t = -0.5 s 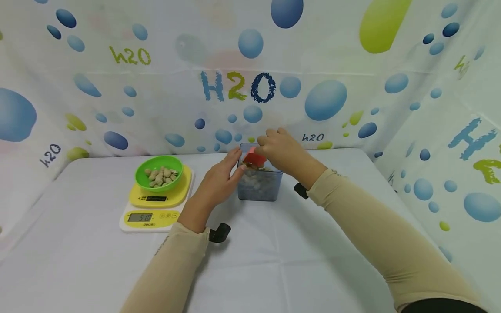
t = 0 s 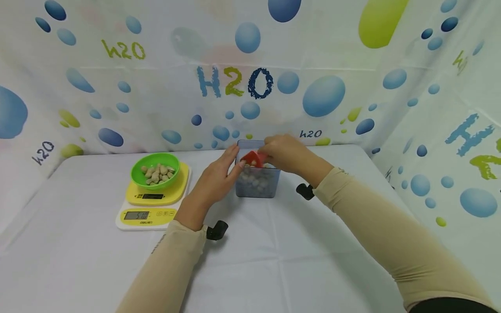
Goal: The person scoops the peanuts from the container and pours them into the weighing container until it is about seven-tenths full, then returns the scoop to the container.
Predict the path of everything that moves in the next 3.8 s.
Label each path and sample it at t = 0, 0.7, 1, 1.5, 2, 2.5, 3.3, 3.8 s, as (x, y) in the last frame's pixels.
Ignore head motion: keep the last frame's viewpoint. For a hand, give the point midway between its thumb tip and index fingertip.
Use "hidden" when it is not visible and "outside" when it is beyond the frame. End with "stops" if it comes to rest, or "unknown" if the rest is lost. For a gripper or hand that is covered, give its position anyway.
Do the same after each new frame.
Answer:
red plastic scoop: (253, 159) (254, 154) (257, 153) (263, 153) (262, 144) (220, 142) (172, 163) (161, 167)
scoopful of peanuts: hidden (249, 158) (248, 156) (253, 154) (251, 145) (206, 145) (162, 167) (155, 175)
right hand: (254, 160) (257, 152) (261, 151) (268, 151) (269, 144) (228, 141) (174, 162) (164, 164)

